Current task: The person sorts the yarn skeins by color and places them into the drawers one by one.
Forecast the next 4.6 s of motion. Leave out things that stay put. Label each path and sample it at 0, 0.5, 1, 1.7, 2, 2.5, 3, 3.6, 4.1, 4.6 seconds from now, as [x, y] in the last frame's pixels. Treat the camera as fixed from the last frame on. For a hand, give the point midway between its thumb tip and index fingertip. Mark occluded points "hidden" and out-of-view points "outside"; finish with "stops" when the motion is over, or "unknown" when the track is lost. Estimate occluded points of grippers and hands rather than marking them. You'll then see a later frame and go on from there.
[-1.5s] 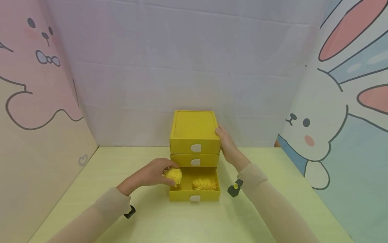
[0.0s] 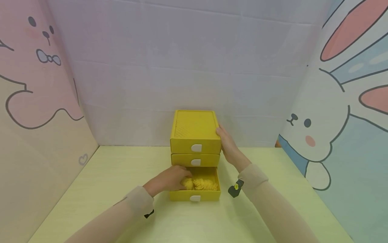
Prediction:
yellow drawer with white pull tab: [195, 191] [195, 191] [195, 191] [195, 191] [195, 191] [195, 191] [196, 189] [196, 183] [195, 177] [195, 174]
left hand: [188, 184] [188, 181] [190, 190] [190, 203] [190, 204] [192, 202] [194, 199] [195, 191] [195, 182] [195, 178]

